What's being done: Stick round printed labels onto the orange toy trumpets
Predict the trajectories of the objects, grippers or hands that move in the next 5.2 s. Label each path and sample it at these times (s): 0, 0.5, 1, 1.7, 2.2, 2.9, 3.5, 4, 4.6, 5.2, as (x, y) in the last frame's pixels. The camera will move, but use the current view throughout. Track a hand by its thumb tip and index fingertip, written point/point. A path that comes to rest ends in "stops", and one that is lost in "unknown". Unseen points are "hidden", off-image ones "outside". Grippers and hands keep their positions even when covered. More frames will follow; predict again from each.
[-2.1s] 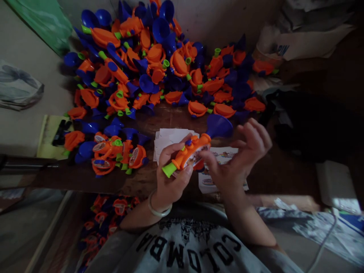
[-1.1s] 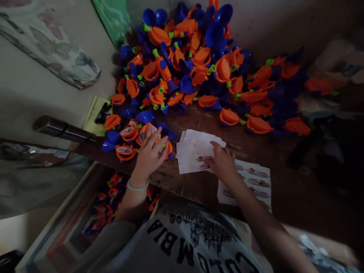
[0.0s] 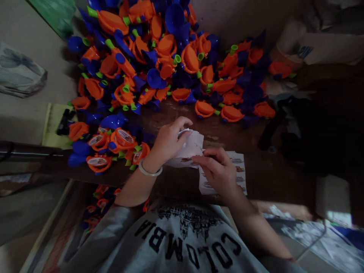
orange toy trumpet: (231, 114) (231, 114) (231, 114) (231, 114) (231, 114) (217, 138) (210, 146) (210, 143) (218, 143) (217, 149)
nearly empty label sheet: (185, 149) (188, 150) (186, 160) (192, 159) (185, 152) (167, 182) (167, 182) (163, 177) (179, 143) (173, 146)
oval printed label: (188, 159) (197, 149) (208, 137) (238, 111) (253, 99) (288, 115) (242, 130) (221, 133) (257, 131) (291, 133)
oval printed label: hidden hidden (198, 168) (197, 171) (248, 100) (233, 116) (212, 134) (219, 133) (242, 130) (253, 130)
left hand: (188, 131)/(192, 127) (197, 136)/(199, 131) (190, 125)/(188, 121) (186, 126)/(188, 122) (201, 133)/(205, 128) (203, 138)/(207, 132) (183, 136)/(188, 132) (150, 187)/(163, 183) (172, 155)/(183, 144) (191, 164)/(182, 141)
right hand: (200, 157)/(191, 159) (206, 159)/(195, 162) (207, 166)/(215, 147) (205, 186)/(205, 185) (246, 127)/(247, 105) (219, 155)/(258, 133) (205, 163)/(242, 143) (219, 160)/(219, 140) (233, 156)/(254, 140) (237, 161)/(291, 155)

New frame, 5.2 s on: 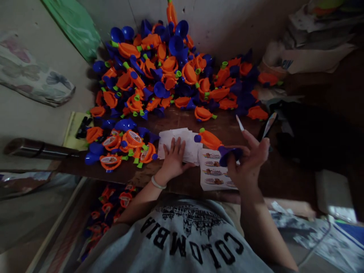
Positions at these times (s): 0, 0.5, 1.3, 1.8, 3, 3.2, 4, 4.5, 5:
orange toy trumpet: (212, 141) (182, 147) (192, 150) stops
oval printed label: (270, 124) (288, 115) (228, 123) (227, 122) (234, 119) (234, 120) (204, 145) (193, 154) (191, 153)
oval printed label: (240, 124) (227, 137) (196, 153) (195, 151) (197, 150) (197, 151) hidden hidden hidden
left hand: (193, 163)/(184, 142) (190, 149)/(190, 136) (195, 162)/(188, 138) (192, 154)/(187, 138) (195, 154)/(190, 138) (195, 153)/(189, 138) (195, 158)/(190, 136) (192, 165)/(187, 142) (190, 160)/(187, 145)
right hand: (231, 153)/(266, 138) (235, 149)/(293, 122) (203, 150)/(232, 126) (202, 148)/(230, 126) (204, 144)/(233, 124) (206, 143)/(235, 124) (198, 166)/(206, 148) (197, 149)/(200, 148) (196, 149)/(197, 148)

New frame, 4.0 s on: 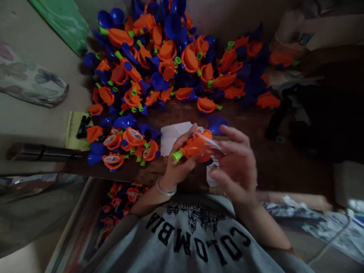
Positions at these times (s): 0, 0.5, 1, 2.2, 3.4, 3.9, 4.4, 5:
orange toy trumpet: (197, 145) (195, 147) (194, 145) (76, 143) hidden hidden hidden hidden
bunch of labeled toy trumpets: (124, 149) (124, 149) (124, 149) (125, 151) (111, 224) hidden hidden hidden
printed label sheet: (222, 168) (222, 168) (222, 168) (222, 168) (222, 168) (222, 168) (229, 164) (228, 160)
oval printed label: (210, 143) (198, 153) (195, 152) (74, 143) hidden hidden hidden hidden
left hand: (200, 157)/(193, 132) (198, 165)/(190, 139) (194, 159)/(190, 142) (53, 135)/(70, 135) (63, 233)/(59, 247) (173, 157)/(169, 140) (197, 160)/(202, 143) (193, 144)/(200, 142)
right hand: (204, 167)/(213, 146) (202, 147)/(206, 145) (200, 147)/(202, 145) (155, 154)/(145, 126) (128, 224)/(109, 219) (195, 184)/(185, 172) (230, 181)/(215, 171) (246, 174)/(235, 172)

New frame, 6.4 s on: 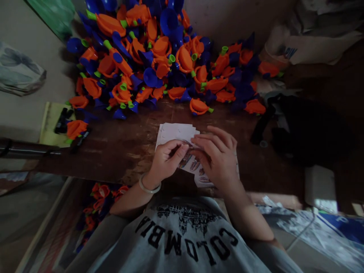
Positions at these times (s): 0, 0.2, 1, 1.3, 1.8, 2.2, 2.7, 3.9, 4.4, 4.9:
orange toy trumpet: (198, 107) (198, 107) (198, 107) (198, 107) (196, 107) (183, 141) (186, 144) (183, 145) (184, 146) (204, 133)
printed label sheet: (193, 158) (191, 149) (190, 140) (185, 143) (184, 142) (179, 140) stops
oval printed label: hidden (182, 148) (183, 129) (190, 108) (198, 83) (270, 95) (237, 110) (238, 104) (240, 106) (272, 103)
oval printed label: hidden hidden (189, 138) (191, 137) (194, 134) (198, 131) (193, 146) (187, 148) (188, 150) (200, 137)
left hand: (189, 146)/(189, 150) (176, 136)/(179, 142) (173, 133)/(174, 138) (177, 136)/(175, 134) (176, 131)/(173, 121) (181, 141)/(182, 126) (191, 161)/(178, 135) (184, 155)/(175, 136) (186, 158)/(177, 139) (184, 147)/(184, 133)
right hand: (196, 145)/(194, 140) (184, 166)/(177, 171) (186, 159)/(178, 163) (193, 129)/(191, 117) (193, 112)/(191, 98) (208, 139)/(262, 112) (195, 144)/(246, 119) (199, 141)/(243, 119) (199, 140)/(240, 117) (206, 137)/(256, 121)

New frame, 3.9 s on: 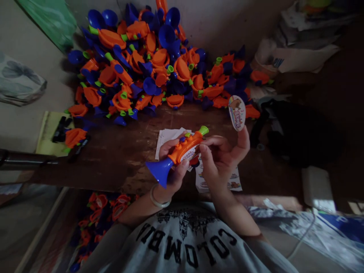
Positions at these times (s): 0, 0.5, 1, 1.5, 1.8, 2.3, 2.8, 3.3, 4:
orange toy trumpet: (185, 151) (187, 152) (208, 139) (186, 148) (188, 150) (188, 152) (186, 153) (185, 154) (126, 149)
oval printed label: (237, 112) (242, 113) (279, 111) (194, 156) (193, 156) (191, 156) (188, 158) (186, 158) (126, 148)
oval printed label: (189, 154) (191, 156) (201, 142) hidden hidden hidden hidden hidden hidden
left hand: (187, 161)/(178, 142) (189, 164)/(179, 145) (186, 153)/(186, 139) (184, 158)/(176, 134) (188, 166)/(179, 139) (189, 164)/(181, 140) (188, 164)/(181, 145) (185, 165)/(179, 148) (154, 157)/(149, 145)
right hand: (200, 146)/(242, 125) (201, 146)/(239, 124) (207, 143)/(254, 127) (203, 150)/(210, 149) (199, 149)/(205, 148) (198, 149)/(205, 150) (195, 149)/(201, 150) (195, 147)/(217, 129) unknown

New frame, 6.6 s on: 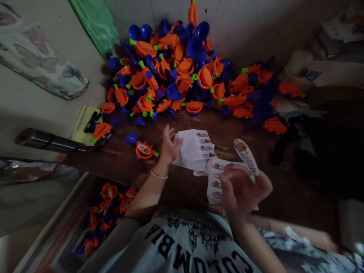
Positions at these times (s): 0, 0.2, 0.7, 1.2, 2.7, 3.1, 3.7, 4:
orange toy trumpet: hidden hidden (139, 82) (144, 84) (217, 190) (213, 179) (207, 162) (207, 162)
oval printed label: (246, 156) (263, 147) (264, 141) (275, 142) (271, 124) (265, 126) (265, 136) (266, 136)
oval printed label: (204, 174) (220, 161) (223, 155) (233, 158) (265, 176) (225, 174) (210, 167) (211, 167)
left hand: (184, 135)/(173, 124) (153, 119)/(144, 104) (156, 100)/(147, 88) (139, 75)/(139, 71) (223, 196)/(231, 169) unknown
right hand: (219, 177)/(247, 175) (228, 169)/(264, 162) (228, 163)/(262, 153) (244, 158)/(274, 150) (263, 167)/(263, 147) (234, 163)/(263, 140) (223, 164)/(271, 153) (224, 165)/(272, 153)

